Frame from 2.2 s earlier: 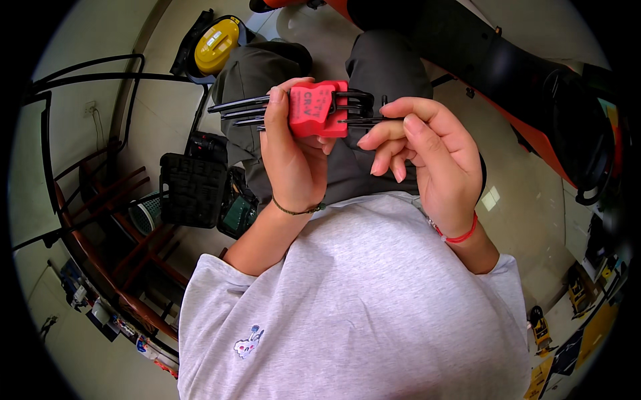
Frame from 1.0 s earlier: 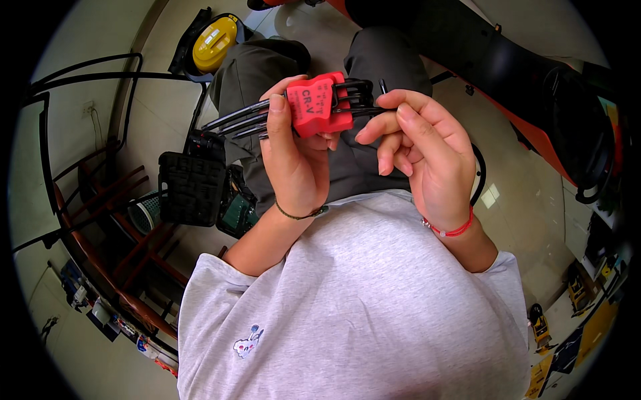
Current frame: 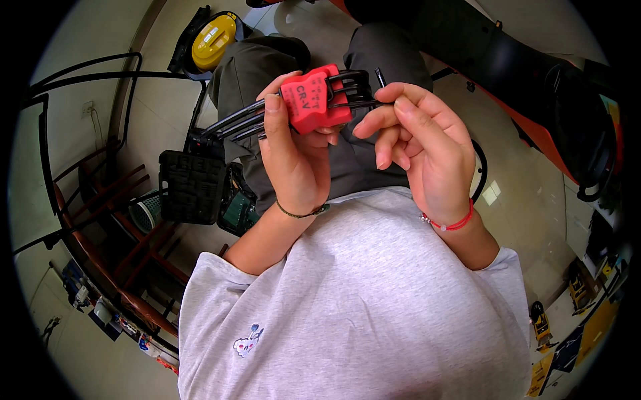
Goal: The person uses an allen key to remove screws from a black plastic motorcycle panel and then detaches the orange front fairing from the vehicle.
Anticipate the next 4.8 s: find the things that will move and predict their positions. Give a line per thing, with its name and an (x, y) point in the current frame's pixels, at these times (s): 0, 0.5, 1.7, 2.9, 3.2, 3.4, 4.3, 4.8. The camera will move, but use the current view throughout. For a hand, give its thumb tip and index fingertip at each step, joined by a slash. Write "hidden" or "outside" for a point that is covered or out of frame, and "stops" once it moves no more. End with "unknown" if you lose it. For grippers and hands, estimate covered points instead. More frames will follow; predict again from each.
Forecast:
hex key set in red holder: (314, 100) (314, 101) (319, 102) (337, 111) (336, 124) (327, 116) (312, 103) (303, 108)
small black hex key: (357, 104) (354, 106) (334, 114) hidden hidden hidden hidden hidden
long black hex key: hidden hidden hidden hidden hidden hidden (380, 88) (363, 91)
left hand: (259, 100)/(295, 74) (262, 102)/(290, 75) (289, 106)/(298, 79) (297, 100)/(314, 77) (290, 117)/(306, 96) (288, 113)/(305, 92) (266, 112)/(286, 73) (258, 113)/(284, 77)
right hand: (411, 99)/(378, 93) (405, 98)/(372, 95) (364, 123)/(361, 108) (463, 75)/(468, 75) (457, 69)/(459, 64) (472, 65)/(469, 62) (440, 93)/(421, 82) (429, 89)/(406, 79)

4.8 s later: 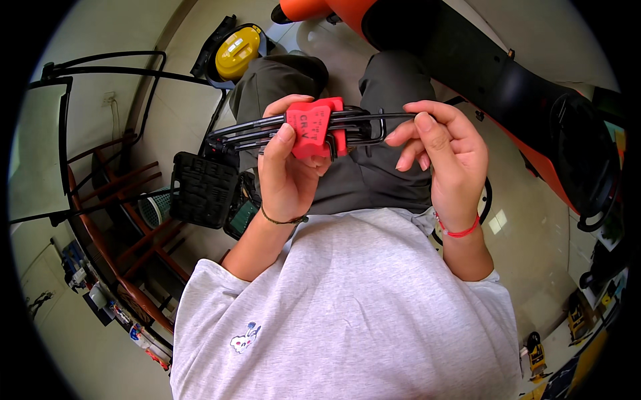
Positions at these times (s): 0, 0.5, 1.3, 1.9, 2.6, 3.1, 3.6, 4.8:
hex key set in red holder: (314, 128) (321, 128) (220, 106) (235, 123) (230, 108) (230, 108) (230, 108) hidden
long black hex key: (369, 117) (355, 122) hidden hidden hidden hidden hidden hidden
black L-shaped screwdriver: hidden hidden hidden (254, 138) (254, 138) (258, 148) (167, 71) (329, 73)
left hand: (275, 129)/(301, 98) (291, 133)/(304, 99) (212, 111)/(225, 92) (234, 126)/(237, 131) (238, 131)/(238, 134) (257, 150)/(256, 153) (196, 87)/(209, 79) (340, 79)/(342, 75)
right hand: (427, 118)/(408, 107) (406, 134)/(398, 119) (357, 100)/(352, 85) (385, 122)/(386, 120) (382, 133)/(387, 126) (377, 140)/(377, 139) (348, 148)/(347, 138) (338, 71)/(336, 75)

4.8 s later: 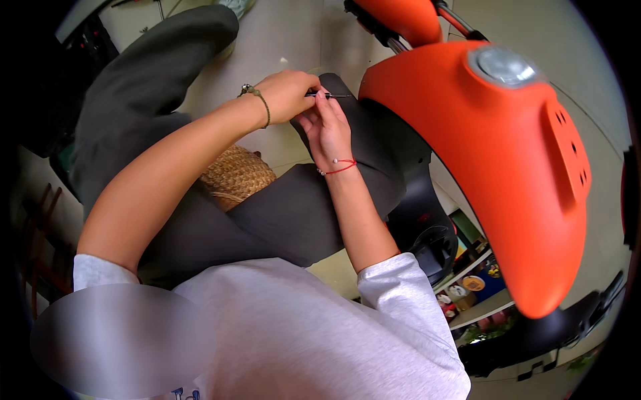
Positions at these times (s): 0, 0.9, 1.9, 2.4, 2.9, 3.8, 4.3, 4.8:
black L-shaped screwdriver: (320, 95) (326, 86) (327, 80) (327, 80) (327, 76) stops
left hand: (315, 99)/(317, 91) (310, 91)/(312, 88) (310, 86)/(312, 80) (309, 89)/(313, 82) (304, 76)/(296, 93) (310, 64)/(305, 81) (309, 65)/(301, 84) (312, 72)/(311, 73)
right hand: (325, 94)/(312, 86) (341, 85)/(338, 82) (343, 82)/(339, 77) (345, 79)/(338, 78) (346, 78)/(339, 76) (339, 78)/(339, 75) stops

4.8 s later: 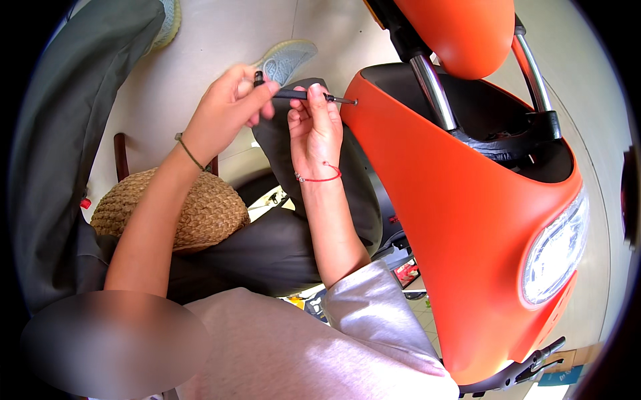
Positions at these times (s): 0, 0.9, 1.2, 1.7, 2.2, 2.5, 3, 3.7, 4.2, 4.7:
left hand: (276, 89)/(275, 85) (275, 84)/(282, 76) (281, 99)/(280, 83) (284, 81)/(285, 75) (272, 95)/(261, 103) (287, 88)/(287, 78) (277, 93)/(279, 74) (282, 97)/(291, 75) (274, 90)/(283, 78) (306, 69)/(296, 66)

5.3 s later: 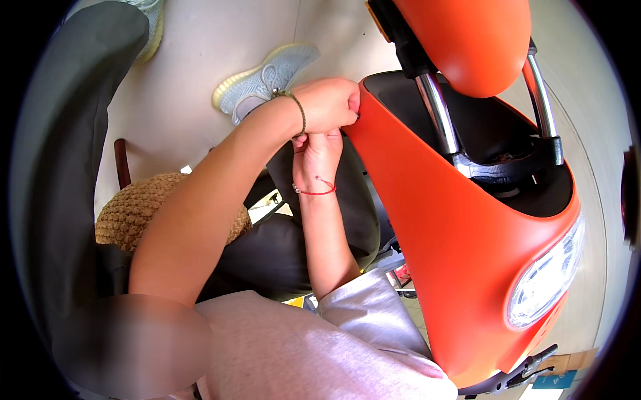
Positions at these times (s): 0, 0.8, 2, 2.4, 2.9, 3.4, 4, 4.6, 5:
black L-shaped screwdriver: (287, 111) (265, 106) hidden hidden (219, 148) (214, 154) (249, 141) (262, 213) (277, 276)
small silver screw: (358, 116) hidden hidden hidden hidden hidden hidden outside hidden
left hand: (350, 118)/(348, 110) (348, 118)/(339, 115) (343, 123)/(337, 117) (351, 117)/(334, 127) (350, 116)/(346, 120) (329, 81)/(324, 99) outside (220, 73)/(230, 75) (146, 161)/(150, 155)
right hand: (308, 113)/(312, 118) (297, 118)/(302, 114) (280, 126)/(282, 117) (273, 134)/(277, 130) (244, 142)/(240, 136) (239, 144)/(235, 143) (246, 138)/(244, 143) (256, 219)/(247, 206) (271, 289)/(281, 272)

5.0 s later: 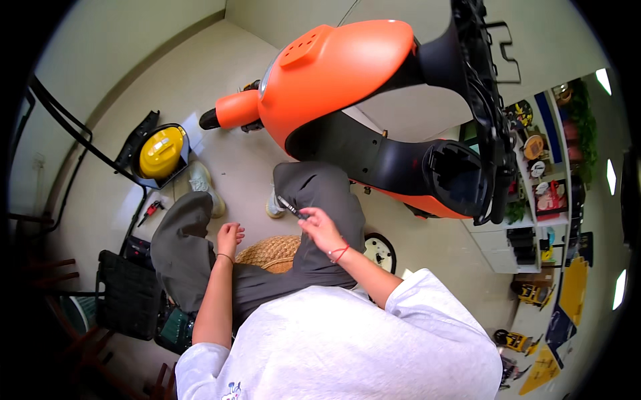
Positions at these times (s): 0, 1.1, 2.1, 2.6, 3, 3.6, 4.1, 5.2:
black L-shaped screwdriver: (291, 209) (336, 235) (302, 203) (286, 157) (236, 50) (327, 20) (320, 83) (316, 85)
left hand: (237, 221)/(240, 223) (294, 277)/(295, 270) (262, 212)/(258, 203) (255, 194)/(249, 193) (247, 236)/(246, 236) (215, 192)/(216, 193) (245, 76)/(247, 82) (316, 75)/(314, 81)
right hand: (300, 223)/(301, 212) (339, 242)/(337, 237) (327, 212)/(322, 209) (285, 169)/(283, 158) (231, 56)/(232, 45) (330, 13)/(329, 18) (322, 77)/(319, 80) (317, 79)/(312, 84)

